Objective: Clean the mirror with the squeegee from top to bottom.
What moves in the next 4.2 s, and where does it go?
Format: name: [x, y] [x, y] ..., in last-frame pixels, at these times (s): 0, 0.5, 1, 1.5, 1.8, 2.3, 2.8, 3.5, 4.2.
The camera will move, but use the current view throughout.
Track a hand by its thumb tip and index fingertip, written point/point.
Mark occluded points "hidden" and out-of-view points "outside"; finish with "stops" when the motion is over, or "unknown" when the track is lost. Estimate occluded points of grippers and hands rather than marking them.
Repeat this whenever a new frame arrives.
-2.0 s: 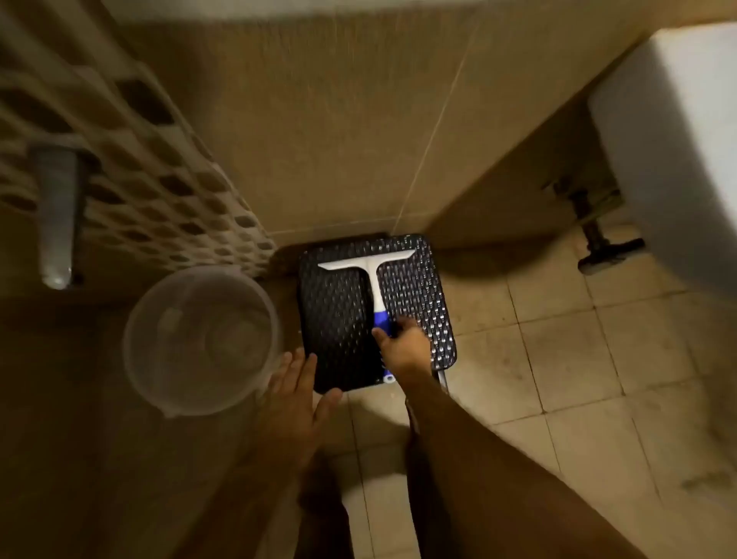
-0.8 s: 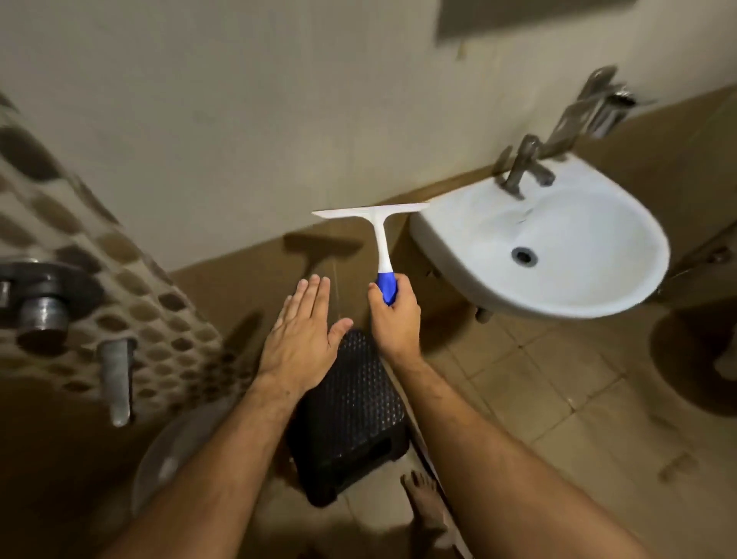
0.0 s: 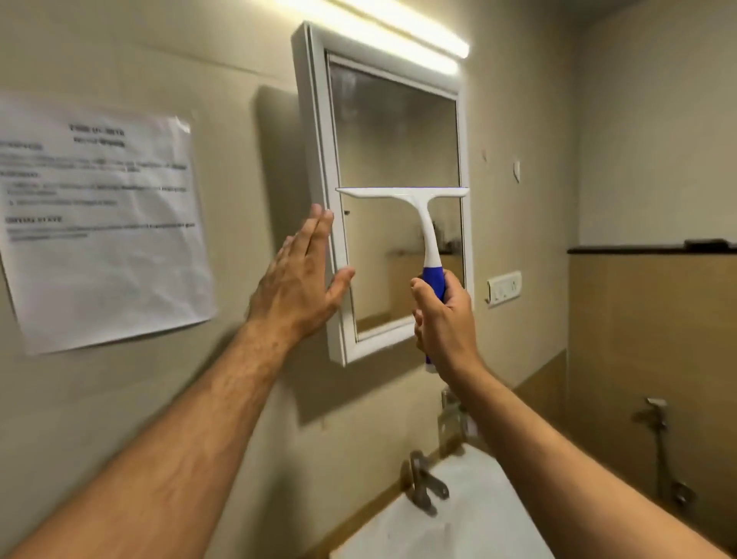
white squeegee with blue handle: [432, 255] [437, 146] [409, 145] [410, 138] [418, 124] [417, 144] [416, 175] [410, 120] [414, 151]
left hand: [349, 264]/[326, 204] [348, 119]/[312, 79] [339, 129]/[310, 92] [335, 134]/[309, 97] [334, 135]/[308, 96] [332, 136]/[309, 100] [332, 139]/[309, 103] stops
right hand: [413, 279]/[415, 289] [425, 165]/[421, 174] [411, 152]/[394, 176] [412, 147]/[397, 172] [420, 132]/[406, 158] [420, 151]/[406, 177] [419, 181]/[405, 207] [414, 127]/[402, 154] [415, 158]/[402, 185]

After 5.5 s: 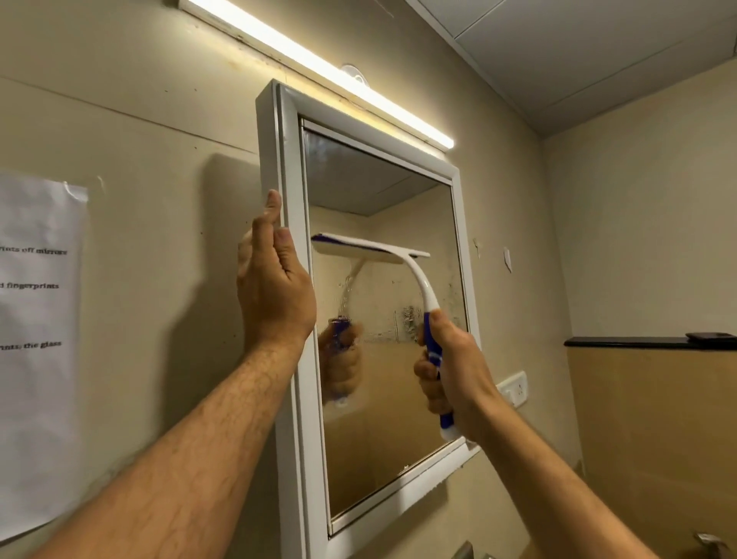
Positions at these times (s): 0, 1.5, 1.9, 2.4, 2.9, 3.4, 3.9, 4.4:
white squeegee with blue handle: [431, 301] [438, 384] [434, 387] [414, 236] [413, 262] [422, 308] [432, 368] [435, 409]
left hand: [280, 225]/[272, 192] [272, 269]/[270, 240] [271, 271]/[269, 244] [276, 271]/[270, 239] [275, 272]/[268, 241] [273, 273]/[266, 241] [274, 283]/[268, 251] [276, 329]/[271, 305]
right hand: [434, 310]/[417, 346] [441, 392]/[428, 428] [438, 394]/[418, 428] [415, 244]/[400, 278] [415, 267]/[402, 305] [426, 313]/[413, 352] [435, 376]/[418, 410] [438, 423]/[420, 463]

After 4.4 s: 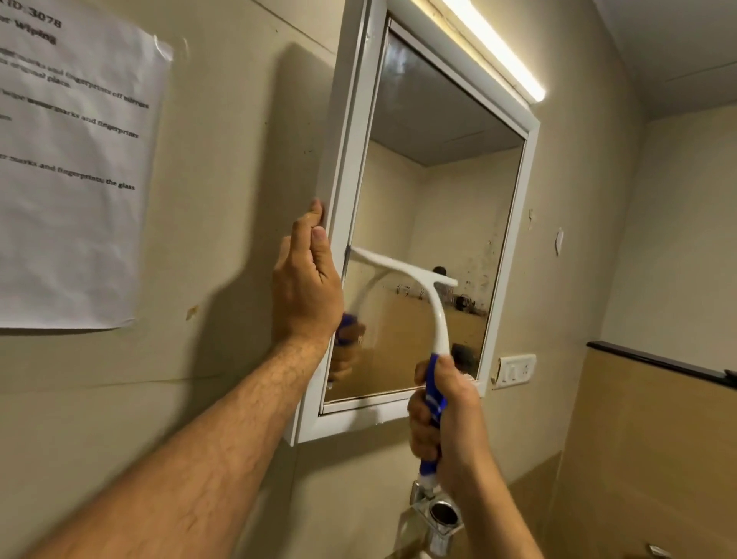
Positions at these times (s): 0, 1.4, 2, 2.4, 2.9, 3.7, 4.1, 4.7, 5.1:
white squeegee with blue handle: [441, 341] [451, 330] [442, 375] [454, 348] [448, 341] [439, 420] [433, 416] [431, 452] [430, 455]
left hand: [315, 228]/[316, 207] [300, 275]/[304, 245] [300, 277]/[301, 248] [298, 280]/[300, 248] [299, 281]/[303, 248] [300, 281]/[304, 250] [305, 280]/[306, 249] stops
right hand: [440, 353]/[414, 381] [460, 344]/[418, 358] [452, 385]/[417, 426] [461, 361]/[430, 396] [456, 356]/[424, 389] [451, 441]/[419, 481] [437, 433]/[412, 475] [435, 468]/[408, 499] [431, 471]/[408, 501]

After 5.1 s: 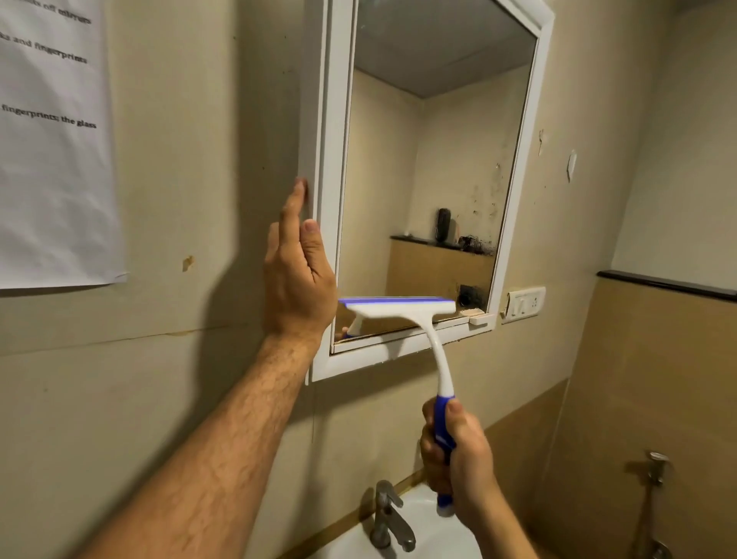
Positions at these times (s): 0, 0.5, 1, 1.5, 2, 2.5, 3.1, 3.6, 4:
white squeegee with blue handle: [444, 384] [448, 386] [443, 381] [442, 391] [441, 406] [444, 409] [443, 411] [442, 417] [443, 387]
right hand: [446, 398]/[425, 426] [450, 394]/[430, 429] [446, 395]/[423, 426] [442, 399]/[422, 432] [441, 416]/[422, 447] [447, 424]/[430, 451] [446, 425]/[430, 456] [443, 430]/[428, 463] [446, 398]/[428, 434]

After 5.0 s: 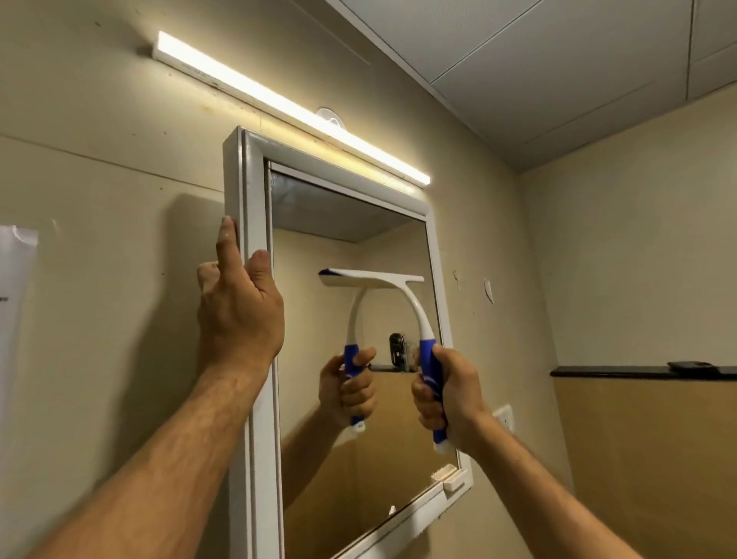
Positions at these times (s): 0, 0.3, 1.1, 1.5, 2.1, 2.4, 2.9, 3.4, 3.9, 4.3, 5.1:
white squeegee with blue handle: [426, 331] [422, 264] [445, 296] [444, 313] [444, 345] [425, 266] [426, 262] [392, 266] [436, 306] [453, 312] [452, 369]
left hand: [257, 248]/[225, 214] [256, 249]/[222, 214] [275, 252]/[222, 215] [270, 253]/[222, 215] [269, 253]/[221, 214] [270, 253]/[222, 215] [268, 254]/[220, 213] [268, 254]/[220, 213] [270, 258]/[220, 218] [271, 278]/[223, 238] [268, 294]/[222, 254]
right hand: [431, 344]/[414, 374] [429, 285]/[408, 292] [454, 310]/[440, 337] [454, 328]/[441, 355] [454, 358]/[437, 389] [437, 285]/[418, 309] [437, 279]/[421, 304] [399, 284]/[381, 313] [447, 319]/[429, 350] [468, 322]/[452, 357] [464, 380]/[447, 418]

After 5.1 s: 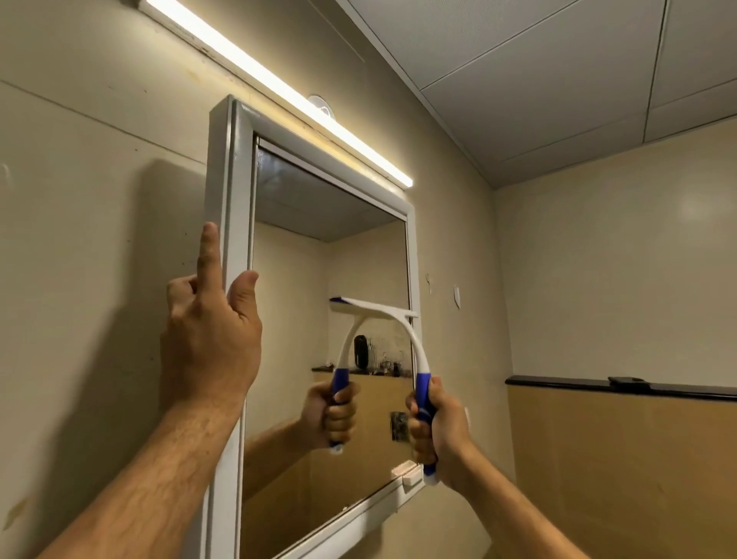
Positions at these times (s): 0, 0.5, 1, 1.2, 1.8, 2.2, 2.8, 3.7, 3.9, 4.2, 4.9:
white squeegee with blue handle: [423, 364] [420, 382] [420, 410] [429, 418] [431, 407] [442, 449] [441, 435] [437, 500] [430, 445] [432, 489] [439, 538]
left hand: [248, 270]/[202, 222] [245, 282]/[198, 234] [246, 304]/[200, 256] [246, 315]/[199, 267] [246, 325]/[201, 278] [244, 330]/[201, 286] [239, 335]/[200, 291] [238, 378]/[196, 334] [239, 381]/[198, 337] [234, 392]/[195, 349] [235, 395]/[197, 356]
right hand: [433, 376]/[415, 412] [432, 396]/[413, 433] [431, 428]/[414, 466] [442, 430]/[422, 469] [444, 420]/[426, 460] [457, 460]/[444, 506] [455, 445]/[442, 491] [449, 519]/[433, 558] [438, 465]/[427, 492] [449, 525]/[426, 524] outside/[445, 531]

